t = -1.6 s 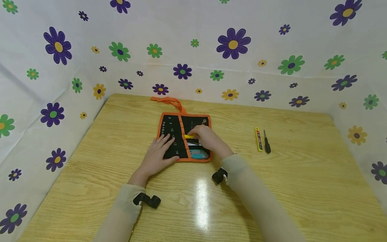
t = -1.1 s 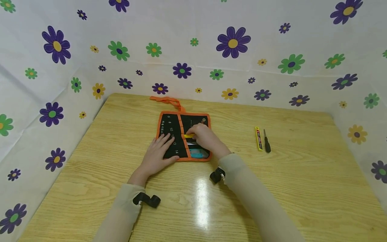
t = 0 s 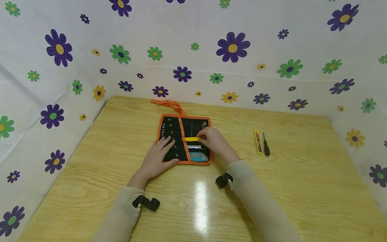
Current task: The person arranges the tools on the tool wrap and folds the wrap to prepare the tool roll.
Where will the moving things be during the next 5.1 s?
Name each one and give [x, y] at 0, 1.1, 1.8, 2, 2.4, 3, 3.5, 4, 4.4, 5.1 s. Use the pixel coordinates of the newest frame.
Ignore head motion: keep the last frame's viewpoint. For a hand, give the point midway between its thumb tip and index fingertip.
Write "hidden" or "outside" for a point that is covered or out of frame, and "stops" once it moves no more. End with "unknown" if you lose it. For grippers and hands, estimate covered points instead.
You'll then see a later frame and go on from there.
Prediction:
yellow blade case: [258, 142] [258, 142] [258, 142] [258, 142] [258, 142] [258, 141] [258, 140] [252, 141] [243, 141] [229, 138]
right hand: [198, 139] [191, 138] [201, 140] [216, 139] [248, 137] [258, 142] [256, 145] [252, 146] [247, 147] [235, 139]

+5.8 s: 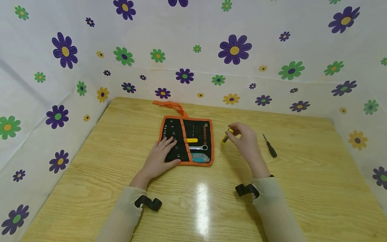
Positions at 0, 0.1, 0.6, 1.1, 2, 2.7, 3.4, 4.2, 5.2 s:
yellow blade case: [227, 135] [225, 136] [223, 136] [214, 130] [199, 133] [196, 134] [194, 134] [193, 135] [190, 134]
right hand: [227, 129] [225, 130] [218, 140] [220, 137] [206, 131] [204, 130] [198, 131] [201, 134] [194, 133]

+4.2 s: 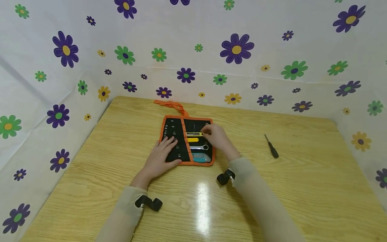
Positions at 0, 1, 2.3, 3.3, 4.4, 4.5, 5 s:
black screwdriver: [272, 147] [272, 147] [272, 147] [272, 147] [263, 143] [260, 141] [228, 132]
right hand: [202, 133] [195, 133] [239, 138] [271, 146] [263, 144] [259, 142] [230, 134]

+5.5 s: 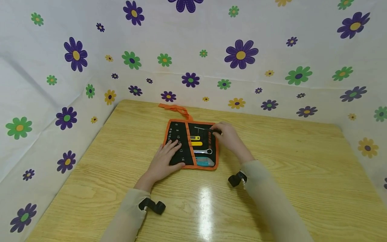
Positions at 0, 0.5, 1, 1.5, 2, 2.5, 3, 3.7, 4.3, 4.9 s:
black screwdriver: [210, 130] [205, 131] [203, 132] [195, 132] stops
right hand: [212, 131] [208, 133] [206, 134] [197, 133] [201, 131] [203, 132] [200, 132] [201, 135] [202, 137] [199, 148]

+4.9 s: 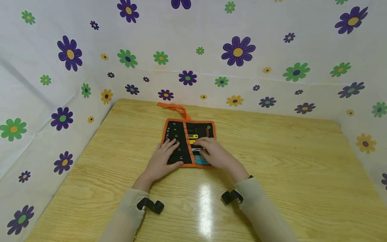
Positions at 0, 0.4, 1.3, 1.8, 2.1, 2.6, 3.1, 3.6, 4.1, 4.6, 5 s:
yellow blade case: [193, 136] [193, 136] [193, 136] [193, 136] [193, 136] [193, 136] [196, 144] hidden hidden hidden hidden
right hand: [197, 147] [199, 157] [202, 156] [205, 148] [206, 148] [205, 151] [208, 152] [210, 145] stops

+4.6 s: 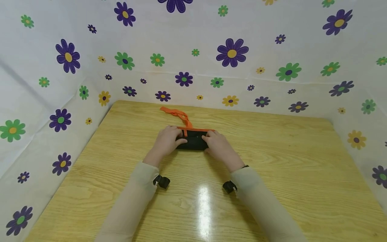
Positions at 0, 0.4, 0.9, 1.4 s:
black tool wrap with orange trim: [192, 139] [192, 141] [194, 148] [194, 143]

